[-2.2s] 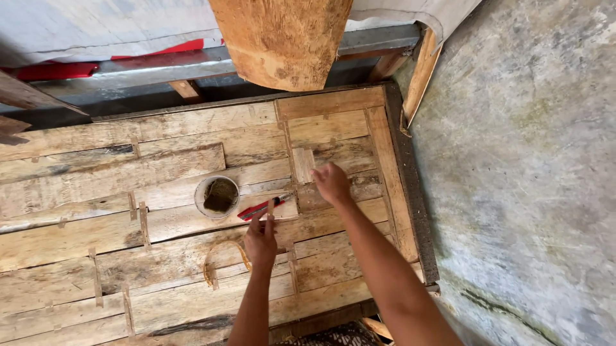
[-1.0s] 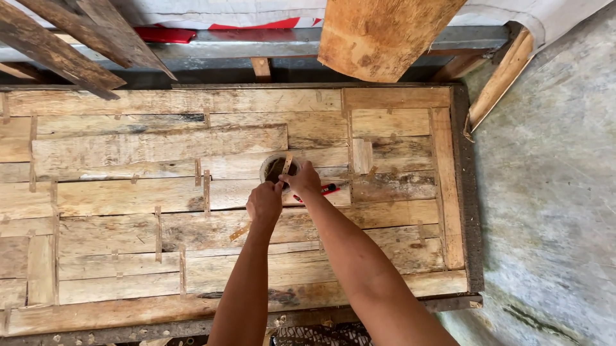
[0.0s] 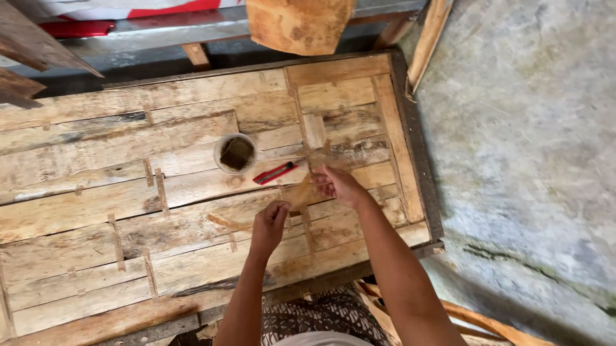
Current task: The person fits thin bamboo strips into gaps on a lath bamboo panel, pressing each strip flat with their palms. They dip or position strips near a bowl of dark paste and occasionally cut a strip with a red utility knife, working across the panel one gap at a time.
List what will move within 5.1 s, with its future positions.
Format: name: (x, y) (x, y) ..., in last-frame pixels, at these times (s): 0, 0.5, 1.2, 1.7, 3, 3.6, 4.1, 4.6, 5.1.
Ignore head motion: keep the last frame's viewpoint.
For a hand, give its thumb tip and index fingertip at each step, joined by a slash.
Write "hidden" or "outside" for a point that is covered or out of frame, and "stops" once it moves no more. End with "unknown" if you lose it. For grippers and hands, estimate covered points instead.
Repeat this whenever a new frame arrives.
thin tan strip: (255, 225) (277, 263) (327, 250) (328, 247) (305, 228) (305, 265) stops
left hand: (286, 206)/(288, 207) (318, 232)/(318, 236) (328, 240)/(324, 242) (327, 240)/(323, 246) (316, 241)/(314, 237) (330, 241)/(328, 243) stops
right hand: (325, 163)/(312, 173) (350, 196)/(348, 199) (341, 196)/(345, 197) (339, 194)/(347, 194) (336, 194)/(348, 192) (344, 210)/(353, 213) (341, 207)/(353, 213) stops

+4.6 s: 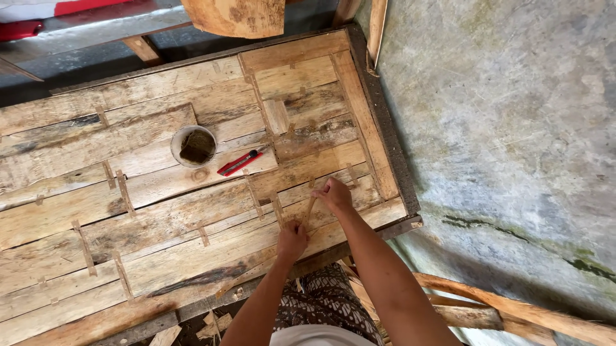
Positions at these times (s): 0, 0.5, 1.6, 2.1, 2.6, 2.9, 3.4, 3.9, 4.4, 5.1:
thin tan strip: (279, 250) (279, 250) (260, 227) (264, 225) (254, 221) (254, 216) (254, 215) (243, 221) (223, 211) (234, 170)
clear plastic bowl with dark contents: (193, 146) (193, 146) (193, 146) (193, 146) (193, 146) (193, 146) (193, 146) (193, 146) (193, 146) (230, 151)
left hand: (303, 225)/(303, 230) (303, 224)/(304, 229) (293, 227)/(289, 225) (272, 225)/(274, 224) (248, 220)/(252, 220) (248, 215)/(251, 213) (274, 198)/(276, 199) (213, 191)/(212, 187) (209, 179)/(212, 179) (232, 170)/(233, 167)
right hand: (311, 193)/(326, 193) (313, 192)/(327, 194) (310, 191)/(327, 190) (323, 188)/(328, 191) (303, 215)/(316, 188) (295, 203)/(312, 174) (292, 209)/(312, 174) (331, 171)/(332, 163) (242, 183)/(240, 172) (243, 174)/(247, 168)

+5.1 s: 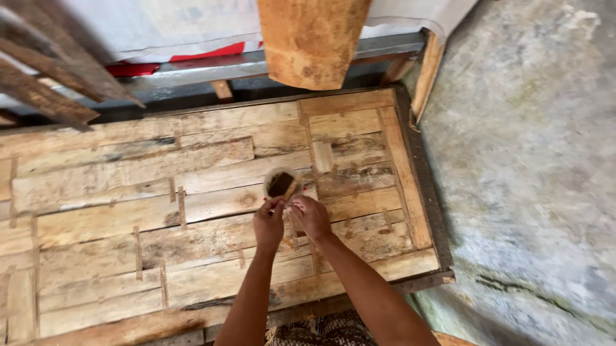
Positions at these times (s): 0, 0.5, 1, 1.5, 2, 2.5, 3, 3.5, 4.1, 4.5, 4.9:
thin tan strip: (283, 202) (294, 248) (287, 250) (299, 236) (368, 214) (414, 245) stops
clear plastic bowl with dark contents: (282, 185) (338, 203) stops
left hand: (282, 202)/(282, 199) (334, 209)/(329, 208) (329, 209)/(326, 205) (319, 207)/(319, 206) (364, 215)/(366, 214) (409, 239)/(407, 239) stops
right hand: (290, 207)/(294, 202) (344, 225)/(348, 215) (333, 203)/(352, 202) (342, 196)/(348, 203) (387, 215)/(384, 212) (428, 250)/(428, 253) (430, 250)/(431, 255) (432, 256)/(437, 257) (415, 260)/(435, 249) (408, 257)/(432, 247) (408, 257)/(429, 244)

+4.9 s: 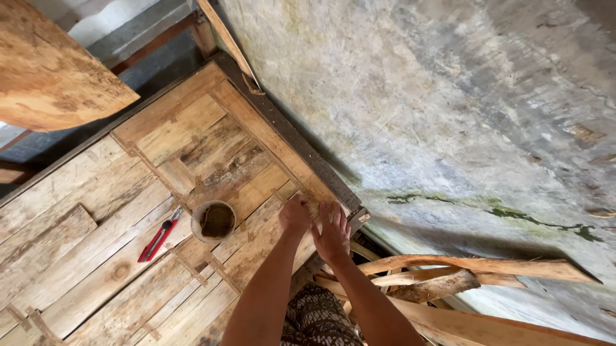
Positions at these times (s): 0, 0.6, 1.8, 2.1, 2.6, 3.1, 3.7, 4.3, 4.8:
thin tan strip: (314, 206) (314, 204) (317, 212) (312, 213) (289, 207) (292, 203) (280, 207) (276, 218) (282, 248)
left hand: (305, 204)/(305, 202) (305, 201)/(303, 203) (320, 227)/(320, 226) (303, 212)/(305, 215) (307, 210)/(306, 209) (295, 205)/(299, 203) (284, 208)/(287, 211) (267, 220)/(269, 217) (258, 230)/(260, 230)
right hand: (311, 224)/(324, 200) (321, 201)/(327, 211) (322, 201)/(326, 211) (333, 198)/(332, 210) (326, 218)/(331, 201) (313, 221)/(328, 199) (322, 217)/(335, 197) (324, 222)/(333, 197) (322, 223)/(330, 201)

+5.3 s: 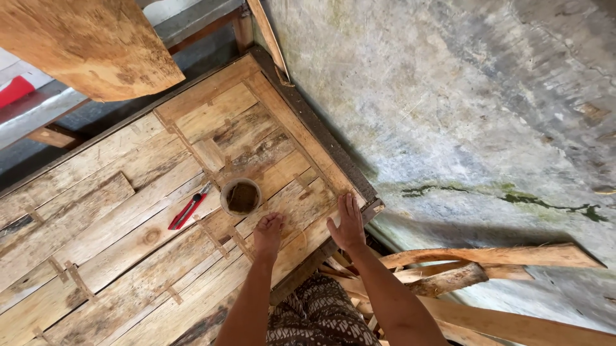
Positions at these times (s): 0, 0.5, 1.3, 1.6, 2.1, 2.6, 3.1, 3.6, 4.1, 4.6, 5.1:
thin tan strip: (298, 229) (288, 226) (281, 228) (281, 229) (296, 246) (248, 259) (232, 206) (216, 254) (253, 256) (279, 199) (309, 186)
clear plastic bowl with dark contents: (241, 197) (241, 197) (241, 197) (241, 197) (241, 197) (233, 198) (238, 199) (227, 217) (207, 246) stops
left hand: (278, 215)/(280, 215) (273, 220)/(275, 219) (272, 220)/(274, 220) (272, 220)/(274, 221) (263, 219)/(268, 219) (227, 213)/(228, 221) (231, 205)/(226, 211) (196, 200)/(204, 206) (251, 198)/(252, 205) (277, 198)/(276, 205) (310, 190)/(313, 198)
right hand: (328, 218)/(342, 194) (329, 209)/(348, 189) (321, 208)/(341, 186) (335, 201)/(349, 182) (281, 210)/(282, 199) (236, 192)/(248, 172) (235, 197)/(251, 185) (235, 202)/(243, 204) (263, 196)/(265, 203) (285, 185)/(285, 186) (307, 172)/(309, 169)

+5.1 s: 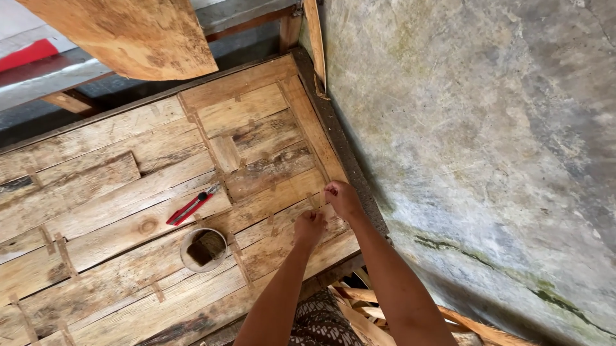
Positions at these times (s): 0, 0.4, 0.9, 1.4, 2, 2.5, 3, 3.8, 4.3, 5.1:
thin tan strip: (322, 208) (322, 206) (323, 206) (322, 205) (320, 206) (323, 202) (325, 211) (290, 275) (273, 295) (228, 298)
left hand: (322, 212)/(323, 221) (323, 211)/(325, 220) (324, 212)/(325, 221) (323, 212)/(324, 222) (323, 213)/(325, 221) (331, 212)/(325, 215) (327, 225)/(330, 212) (296, 222)/(297, 227) (265, 237)/(267, 240) (202, 251)/(196, 259)
right hand: (324, 192)/(326, 189) (318, 192)/(323, 190) (318, 189)/(325, 186) (319, 187)/(329, 186) (319, 193)/(329, 190) (316, 194)/(327, 188) (316, 194)/(329, 188) (318, 187)/(328, 187) (265, 221)/(270, 222) (197, 252)/(220, 226)

